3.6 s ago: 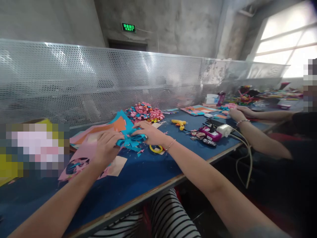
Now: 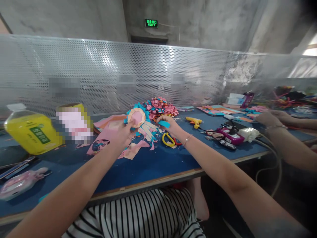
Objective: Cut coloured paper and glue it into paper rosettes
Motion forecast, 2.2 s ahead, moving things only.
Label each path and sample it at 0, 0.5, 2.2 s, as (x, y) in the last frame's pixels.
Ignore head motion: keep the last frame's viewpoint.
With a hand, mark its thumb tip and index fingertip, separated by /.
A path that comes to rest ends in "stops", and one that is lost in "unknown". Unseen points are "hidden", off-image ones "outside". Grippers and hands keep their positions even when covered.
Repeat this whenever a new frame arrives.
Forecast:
teal and pink paper rosette: (136, 118) (148, 121) (161, 107)
left hand: (136, 119)/(133, 119) (145, 122)/(143, 123) (121, 87)/(123, 95)
right hand: (159, 123)/(158, 122) (153, 127)/(153, 127) (164, 116)/(164, 115)

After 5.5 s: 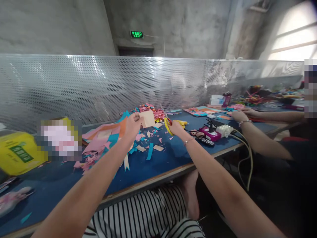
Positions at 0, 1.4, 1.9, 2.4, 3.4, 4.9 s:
yellow and red scissors: (167, 121) (162, 134) stops
beige paper square: (147, 119) (146, 124) (147, 123) (146, 124) (148, 124) (136, 120)
left hand: (144, 117)/(142, 117) (147, 126)/(145, 129) (148, 126)/(145, 129) (147, 125)/(145, 129) (149, 127)/(147, 130) (141, 124)/(137, 122)
right hand: (165, 127)/(167, 129) (155, 132)/(159, 139) unknown

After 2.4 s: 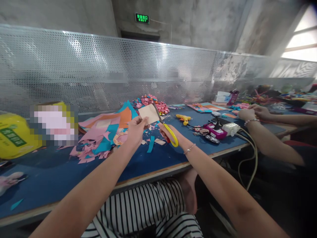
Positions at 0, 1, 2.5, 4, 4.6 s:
beige paper square: (149, 114) (150, 115) (138, 110) (142, 108) (143, 108)
left hand: (149, 117)/(147, 120) (151, 118)/(148, 122) (143, 114)/(138, 113) (147, 114)/(143, 113) (147, 113)/(143, 113)
right hand: (157, 123)/(161, 133) (157, 122)/(162, 133) (158, 124)/(161, 133) (153, 132)/(159, 137) (154, 131)/(159, 136)

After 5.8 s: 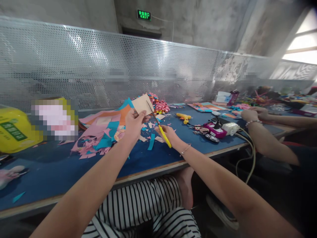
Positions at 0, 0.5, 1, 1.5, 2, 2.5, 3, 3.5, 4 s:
beige paper square: (143, 105) (144, 107) (146, 108) (145, 107) (148, 109) (149, 110) (148, 110) (149, 111) (152, 112)
left hand: (147, 110)/(143, 110) (149, 112)/(146, 110) (151, 113)/(148, 111) (151, 113)/(148, 111) (153, 114)/(150, 114) (154, 115)/(151, 115) (154, 116)/(150, 115) (155, 117)/(151, 115) (157, 118)/(154, 117)

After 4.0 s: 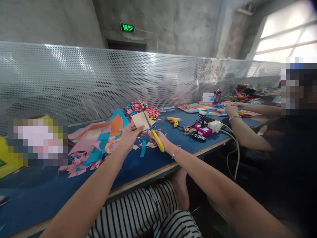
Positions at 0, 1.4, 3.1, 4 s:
yellow and red scissors: (151, 130) (150, 130) (162, 119) (154, 126)
beige paper square: (141, 120) (139, 120) (138, 133) (138, 133)
left hand: (146, 126)/(143, 125) (145, 126)/(142, 126) (123, 123)/(127, 124) (126, 126)/(128, 125)
right hand: (146, 131)/(150, 138) (145, 132)/(151, 138) (156, 126)/(157, 122) (158, 132)/(159, 128)

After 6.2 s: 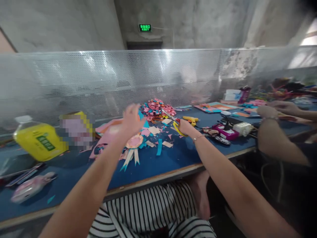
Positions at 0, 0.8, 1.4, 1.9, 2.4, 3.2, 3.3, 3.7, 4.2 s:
yellow and red scissors: hidden (174, 118) (178, 114) (177, 116) (176, 116) (167, 124) (166, 123) stops
beige paper strip: (167, 122) (167, 122) (164, 119) (161, 120) (161, 120) (146, 113) stops
left hand: (142, 115)/(137, 108) (101, 129)/(103, 127) (167, 122)/(165, 123) (162, 120)/(161, 122) (165, 121)/(162, 121) (150, 112)/(147, 113) stops

